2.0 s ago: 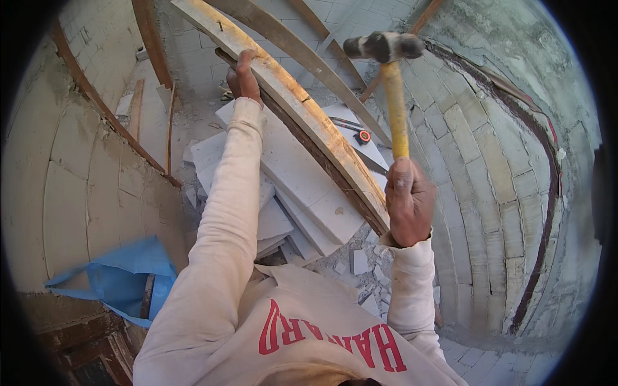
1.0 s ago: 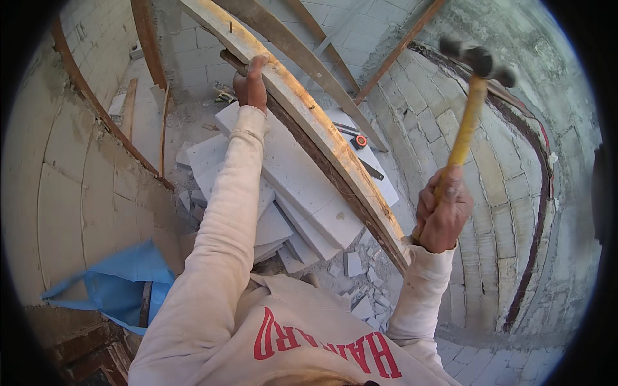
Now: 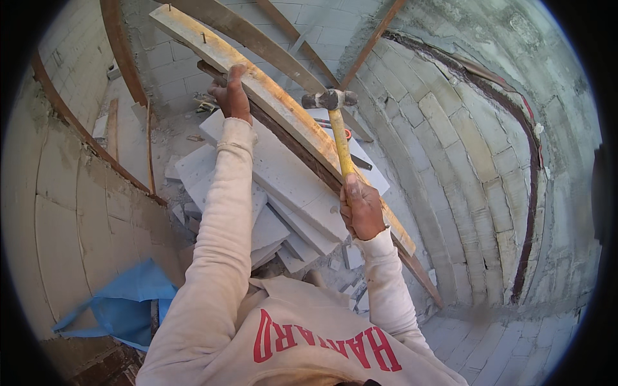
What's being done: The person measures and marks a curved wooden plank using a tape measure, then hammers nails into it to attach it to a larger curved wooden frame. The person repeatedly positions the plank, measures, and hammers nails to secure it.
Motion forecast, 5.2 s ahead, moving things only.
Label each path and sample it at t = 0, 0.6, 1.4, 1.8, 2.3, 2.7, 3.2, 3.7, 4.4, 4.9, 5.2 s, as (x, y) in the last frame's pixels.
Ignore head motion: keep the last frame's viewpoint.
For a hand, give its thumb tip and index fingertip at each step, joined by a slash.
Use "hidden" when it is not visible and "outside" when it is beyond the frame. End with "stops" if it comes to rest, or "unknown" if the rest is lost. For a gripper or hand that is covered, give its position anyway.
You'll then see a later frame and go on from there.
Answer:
yellow-handled hammer: (337, 127) (321, 220) (323, 257) (246, 201) (241, 202) (216, 163) (215, 165) (235, 178) (244, 205) (275, 254) (295, 261)
long brown wooden beam with a pale plank nailed on: (314, 147) (339, 172) stops
left hand: (240, 66)/(222, 73) (330, 179)/(330, 185) (329, 234)/(315, 240) (260, 170)/(217, 164) (256, 177)/(236, 175) (225, 133)/(204, 120) (227, 140)/(209, 130) (245, 151)/(224, 139) (223, 156)/(223, 158) (230, 223)/(238, 228) (242, 256)/(256, 256)
right hand: (350, 177)/(345, 206) (352, 250)/(353, 280) (346, 279)/(348, 290) (344, 255)/(343, 248) (345, 260)/(344, 259) (324, 264)/(324, 263) (327, 259)/(327, 260) (332, 257)/(332, 258) (328, 262)/(330, 252) (325, 274)/(323, 266) (345, 244)/(337, 247)

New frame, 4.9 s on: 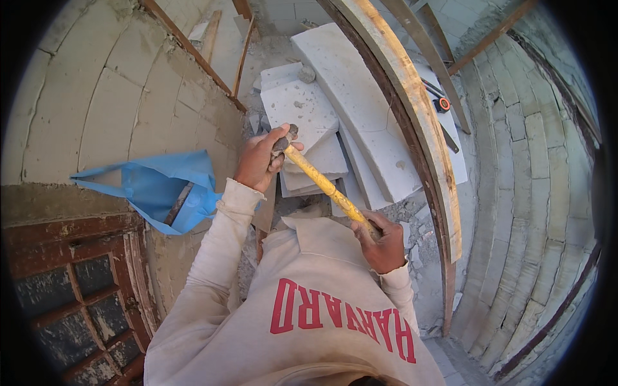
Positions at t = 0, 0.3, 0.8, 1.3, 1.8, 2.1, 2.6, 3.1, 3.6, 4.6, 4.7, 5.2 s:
yellow-handled hammer: (317, 177) (334, 194) (271, 71) (273, 112) (279, 108) (278, 109) (272, 73) (277, 122) (306, 185) (402, 303) (409, 299) (416, 316)
left hand: (284, 126)/(292, 136) (287, 170)/(301, 176) (277, 200)/(283, 202) (267, 215)/(270, 217) (269, 212)/(273, 214) (272, 204)/(275, 206) (269, 211)/(272, 212) (273, 177)/(285, 181) (302, 174)/(303, 173) (384, 125)/(383, 117) (384, 131)/(379, 119) (426, 196)/(408, 187)
right hand: (358, 224)/(361, 214) (391, 195)/(382, 196) outside (296, 60)/(302, 77) (292, 58)/(295, 74) (285, 68)/(287, 80) outside (283, 101)/(286, 118) (332, 252)/(341, 232) (389, 327)/(388, 334) (392, 324)/(390, 331) (401, 319)/(388, 322)

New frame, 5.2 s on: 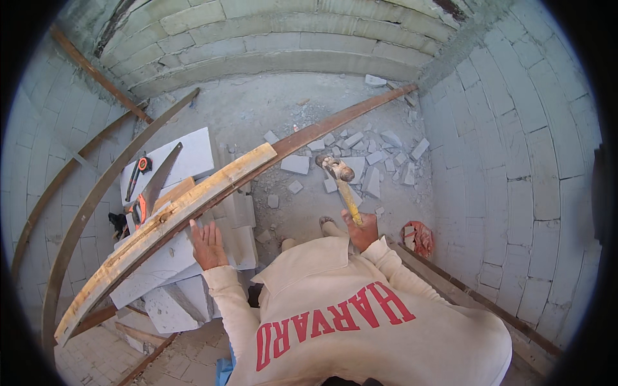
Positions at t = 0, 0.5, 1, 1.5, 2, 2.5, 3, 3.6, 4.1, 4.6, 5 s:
yellow-handled hammer: (344, 190) (392, 238) (368, 151) (397, 87) (347, 86) (322, 147) (279, 169) (209, 190) (207, 188) (349, 54) (415, 98)
long brown wooden beam with a pale plank nailed on: (212, 191) (219, 189) (261, 169) (262, 147) (181, 244) (234, 278) (196, 273) (188, 258) (195, 260) (260, 196) (269, 191)
left hand: (194, 223)/(202, 222) (205, 193)/(207, 190) (187, 221)/(174, 208) (147, 334)/(102, 147) (184, 308)/(150, 236) (204, 328)/(183, 289) (138, 343)/(132, 318) (122, 324)/(131, 323) (134, 322)/(146, 329) (108, 285)/(117, 290) (114, 297)/(126, 297)
right hand: (345, 213)/(350, 226) (387, 253)/(388, 260) (389, 162)/(395, 166) (396, 102)/(394, 100) (357, 102)/(358, 108) (339, 153)/(345, 151) (299, 175)/(302, 177) (215, 203)/(241, 192) (214, 202)/(239, 190) (338, 87)/(348, 92) (399, 84)/(394, 92)

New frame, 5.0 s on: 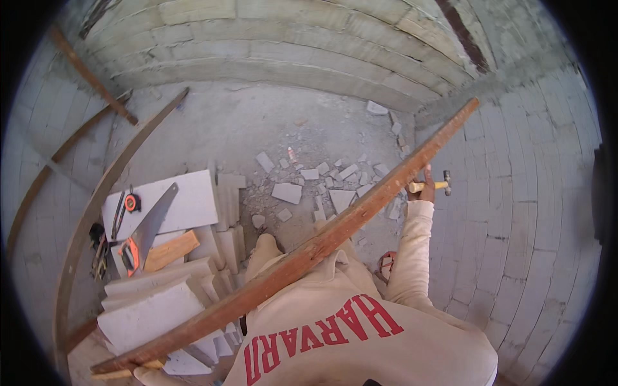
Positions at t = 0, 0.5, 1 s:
yellow-handled hammer: (436, 184) (430, 161) (383, 187)
long brown wooden beam with a pale plank nailed on: (290, 268) (201, 312) (237, 264)
left hand: (108, 336)/(117, 332) (120, 355)/(135, 367) (86, 324)/(84, 319)
right hand: (427, 169)/(416, 168) (427, 141)/(421, 140) (383, 165)/(374, 162)

